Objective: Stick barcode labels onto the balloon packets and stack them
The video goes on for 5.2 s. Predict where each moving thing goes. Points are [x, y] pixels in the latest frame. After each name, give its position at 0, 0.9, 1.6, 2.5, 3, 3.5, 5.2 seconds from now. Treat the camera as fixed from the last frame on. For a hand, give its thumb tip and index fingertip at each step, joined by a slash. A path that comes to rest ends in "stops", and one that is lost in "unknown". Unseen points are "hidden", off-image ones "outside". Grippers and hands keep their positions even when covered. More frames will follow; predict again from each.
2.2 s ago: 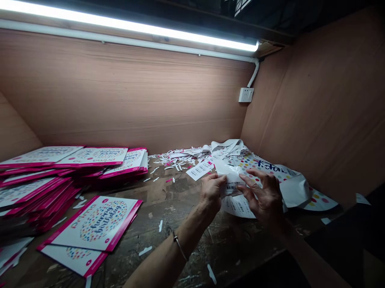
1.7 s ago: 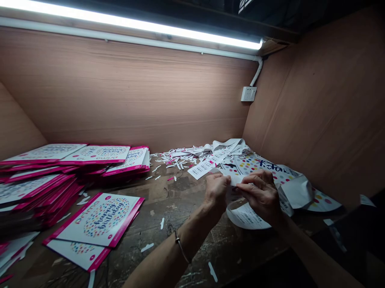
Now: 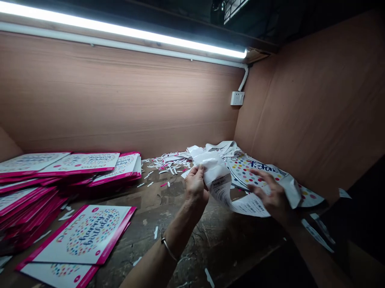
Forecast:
long barcode label backing strip: [221, 184] [217, 190] [214, 187] [216, 183] [194, 169] [199, 181] hidden
white barcode label: hidden [214, 175] [220, 226] [295, 236] [295, 239] stops
left hand: [206, 160]/[204, 165] [212, 166]/[210, 173] [201, 166]/[200, 165] [206, 165]/[204, 166] [181, 159]/[183, 160] [192, 168]/[190, 170] unknown
right hand: [250, 185]/[251, 172] [216, 177]/[209, 173] [242, 227]/[235, 228] [295, 226]/[296, 221] [204, 179]/[205, 180] [207, 177]/[205, 168] [279, 236]/[285, 249]

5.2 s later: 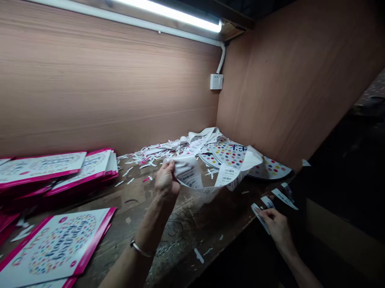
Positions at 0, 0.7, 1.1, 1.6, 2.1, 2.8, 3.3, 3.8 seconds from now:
long barcode label backing strip: hidden [192, 167] [180, 151] [189, 162] [216, 159] [219, 161] [222, 153] [210, 135]
white barcode label: [260, 218] [256, 224] stops
white barcode label: hidden hidden hidden hidden hidden [213, 148] [217, 153] [211, 189]

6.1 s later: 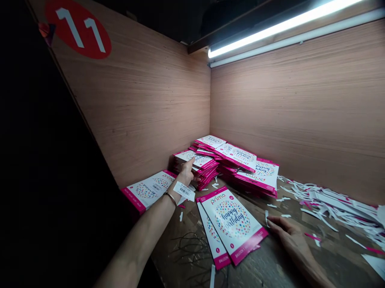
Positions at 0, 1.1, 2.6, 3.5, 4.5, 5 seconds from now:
white barcode label: [184, 191] [168, 227] outside hidden hidden hidden
bundle of pink and white balloon packets: [196, 160] [196, 182] hidden hidden hidden hidden
left hand: [196, 158]/[196, 163] [187, 173]/[187, 173] outside/[342, 279] unknown
right hand: [269, 222]/[267, 221] [268, 217]/[264, 221] outside outside [332, 198]/[337, 196] [324, 196]/[329, 193]

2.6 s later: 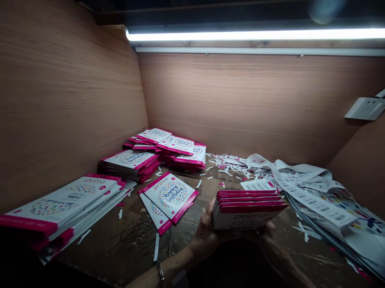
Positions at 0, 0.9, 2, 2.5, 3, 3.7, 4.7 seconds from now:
white barcode label: [179, 279] hidden hidden hidden hidden [179, 259] [175, 252]
bundle of pink and white balloon packets: [248, 212] [248, 206] hidden hidden [220, 203] [224, 218] [223, 218]
white paper band: hidden hidden [231, 158] [231, 158] [225, 151] [224, 203] [239, 130]
right hand: [244, 231]/[244, 220] [244, 223]/[245, 214] [232, 163]/[234, 161] [228, 162]/[231, 160] [227, 150]/[227, 152] [227, 202]/[230, 204] [243, 133]/[240, 131]

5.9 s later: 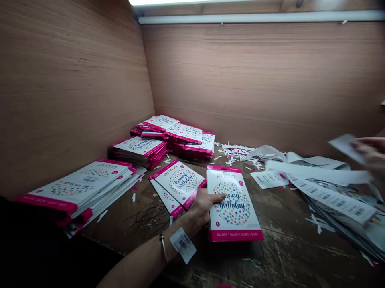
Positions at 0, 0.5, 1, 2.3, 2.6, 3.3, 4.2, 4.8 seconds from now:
white barcode label: [183, 245] outside outside outside outside outside outside hidden
bundle of pink and white balloon packets: [232, 203] [212, 243] [211, 247] [239, 263] [233, 249] [230, 222] [268, 230] [247, 240]
white paper band: hidden [219, 233] [212, 244] [235, 239] [237, 234] [233, 221] [270, 224] [244, 227]
left hand: [227, 197]/[226, 191] [211, 238]/[206, 218] [209, 248]/[207, 226] [223, 254]/[228, 240] [218, 246]/[218, 229] [230, 226]/[231, 210] [227, 214]/[238, 224] [229, 228]/[231, 231]

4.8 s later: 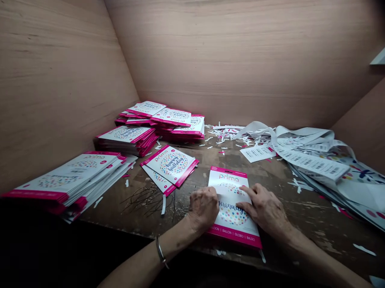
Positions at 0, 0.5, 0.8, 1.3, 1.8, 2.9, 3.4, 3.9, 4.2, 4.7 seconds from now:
white barcode label: hidden hidden hidden hidden hidden hidden hidden [168, 277] outside [236, 202]
white paper band: [229, 196] [231, 196] [231, 198] [233, 203] stops
left hand: [215, 198]/[216, 201] [219, 203]/[223, 206] [218, 202]/[218, 204] [223, 220]/[222, 194] [224, 226]/[226, 202] [232, 229]/[227, 211] [233, 225]/[227, 221] [229, 224]/[230, 222] [229, 225]/[226, 217] [227, 224]/[226, 212]
right hand: [239, 202]/[240, 196] [236, 214]/[227, 197] [235, 214]/[227, 198] [236, 213]/[228, 199] [238, 213]/[231, 200] [249, 238]/[236, 219] [170, 268]/[170, 238] [172, 278]/[174, 273] outside [234, 200]/[242, 201]

